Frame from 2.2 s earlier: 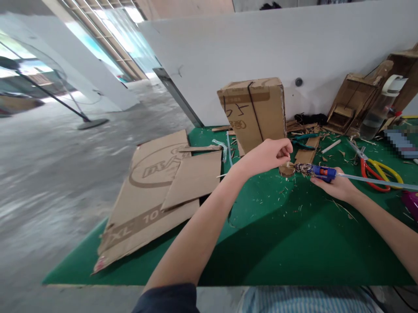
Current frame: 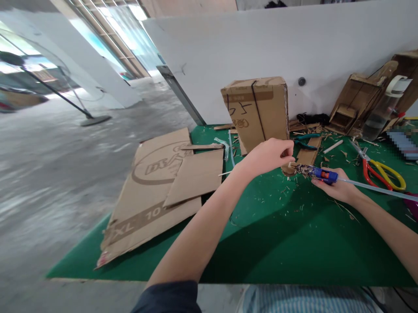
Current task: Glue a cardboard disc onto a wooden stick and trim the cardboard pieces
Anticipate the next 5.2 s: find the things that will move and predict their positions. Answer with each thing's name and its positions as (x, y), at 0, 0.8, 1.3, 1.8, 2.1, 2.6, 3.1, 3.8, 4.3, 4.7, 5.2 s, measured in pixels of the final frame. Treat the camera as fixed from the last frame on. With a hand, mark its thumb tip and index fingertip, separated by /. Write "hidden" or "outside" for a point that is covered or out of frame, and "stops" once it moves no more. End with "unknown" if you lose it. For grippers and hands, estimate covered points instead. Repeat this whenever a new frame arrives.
cardboard disc on wooden stick: (289, 168) (284, 164) (287, 164) (293, 149) (294, 147) (293, 147) (293, 148) (296, 149) (292, 141) (300, 151) (303, 153)
blue hot glue gun: (322, 175) (325, 168) (329, 158) (336, 155) (334, 154) (333, 147) (331, 149) (332, 152) (337, 153) stops
left hand: (292, 158)/(287, 160) (285, 152)/(280, 153) (287, 151)/(282, 151) (284, 137)/(280, 136) (286, 136)/(283, 135) (287, 138)/(284, 136) (286, 136)/(282, 137) (288, 139)/(285, 139) (280, 131)/(275, 135) (288, 142)/(281, 146) (292, 151)/(289, 148)
right hand: (312, 181)/(318, 184) (316, 174)/(319, 174) (328, 166)/(331, 154) (342, 160)/(344, 148) (341, 159)/(342, 147) (338, 153)/(340, 143) (338, 156)/(339, 147) (338, 158)/(340, 147) (329, 153)/(326, 144) (316, 162)/(315, 159) (317, 162)/(316, 163)

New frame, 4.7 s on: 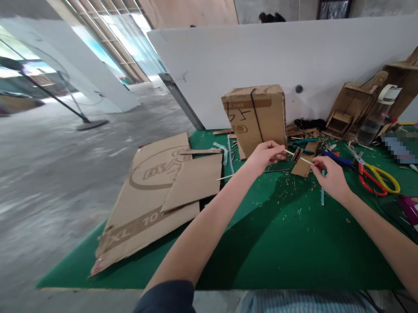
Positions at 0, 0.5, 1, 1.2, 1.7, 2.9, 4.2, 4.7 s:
cardboard disc on wooden stick: (297, 156) (300, 158) (282, 159) (268, 153) (266, 150) (271, 153) (279, 159) (279, 160)
blue hot glue gun: (333, 157) (333, 157) (333, 157) (333, 157) (333, 157) (325, 157) stops
left hand: (286, 146)/(279, 151) (289, 156)/(286, 152) (278, 146)/(277, 149) (270, 144)/(269, 147) (265, 136)/(265, 134) (272, 140)/(269, 139) (281, 148)/(279, 149) (281, 149)/(279, 150)
right hand: (313, 166)/(312, 163) (314, 166)/(313, 167) (304, 178)/(302, 171) (305, 180)/(300, 173) (301, 188)/(294, 185) (337, 164)/(331, 155) (360, 153)/(365, 153) unknown

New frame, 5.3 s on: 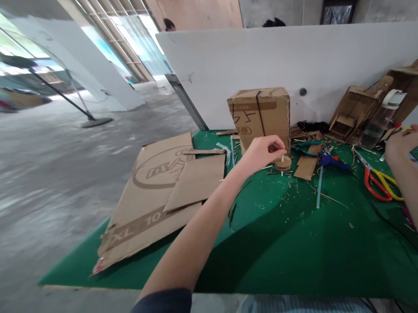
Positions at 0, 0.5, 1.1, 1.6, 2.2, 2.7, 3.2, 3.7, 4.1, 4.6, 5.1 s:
cardboard disc on wooden stick: (282, 163) (284, 163) (288, 171) (286, 170) (282, 165) stops
slim metal craft knife: hidden hidden (325, 150) (325, 158) (317, 178) (295, 185) (295, 178) (293, 182) (293, 182) (294, 178) (292, 183)
left hand: (284, 152)/(283, 153) (287, 153)/(284, 153) (290, 160)/(289, 160) (286, 158)/(285, 157) (281, 155)/(280, 153) (282, 156)/(284, 155) (287, 157)/(287, 152) (286, 156)/(286, 147) stops
right hand: (402, 127)/(405, 122) (365, 156)/(371, 150) (325, 152)/(326, 145) (324, 166)/(321, 159) (314, 179)/(304, 169) (301, 189)/(298, 177) (300, 180)/(301, 166) (299, 185)/(301, 171) stops

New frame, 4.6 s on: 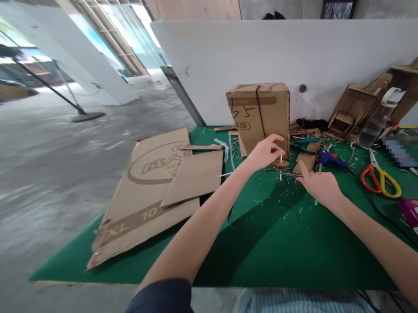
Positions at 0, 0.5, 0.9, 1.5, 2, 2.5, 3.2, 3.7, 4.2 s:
right hand: (298, 180)/(299, 163) (298, 181)/(297, 165) (299, 181)/(298, 166) (299, 178)/(296, 161) (297, 186)/(295, 171) (299, 185)/(298, 173) (291, 168)/(301, 171) (293, 165)/(297, 164) (291, 168)/(291, 152)

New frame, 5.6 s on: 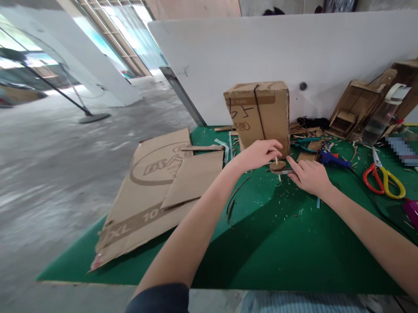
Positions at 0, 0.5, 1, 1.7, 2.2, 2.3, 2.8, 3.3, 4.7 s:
slim metal craft knife: (285, 172) (286, 173) (285, 173) (286, 174) (285, 177) (286, 176) (284, 181) (286, 174) (287, 175)
right hand: (290, 175)/(287, 159) (289, 175)/(296, 174) (286, 174)/(298, 174) (285, 176)/(299, 181) (286, 178)/(298, 184) (287, 178)/(298, 185) (286, 181)/(296, 188) (288, 176)/(299, 182) (288, 176)/(300, 185)

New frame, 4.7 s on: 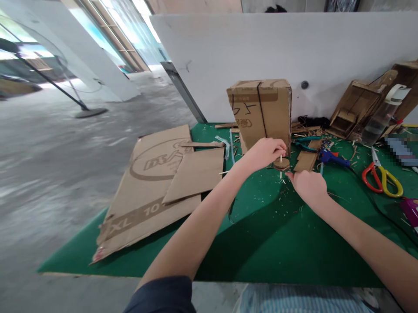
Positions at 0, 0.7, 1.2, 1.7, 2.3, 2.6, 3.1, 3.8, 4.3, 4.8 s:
cardboard disc on wooden stick: (281, 163) (280, 163) (281, 162) (280, 163) (278, 162) (278, 162) (282, 165) (292, 169) stops
slim metal craft knife: (287, 173) (288, 177) (287, 176) (293, 183) (316, 179) (316, 177) (306, 179) (301, 176) stops
left hand: (284, 151)/(286, 155) (283, 151)/(283, 154) (283, 149)/(286, 155) (283, 151)/(284, 153) (275, 151)/(282, 150) (276, 152)/(280, 152) (283, 153)/(286, 152) (293, 157)/(292, 156) stops
right hand: (289, 174)/(299, 182) (288, 177)/(301, 183) (288, 178)/(300, 185) (291, 186)/(304, 187) (317, 181)/(327, 185) (317, 179)/(326, 182) (309, 181)/(310, 180) (306, 178)/(313, 180) stops

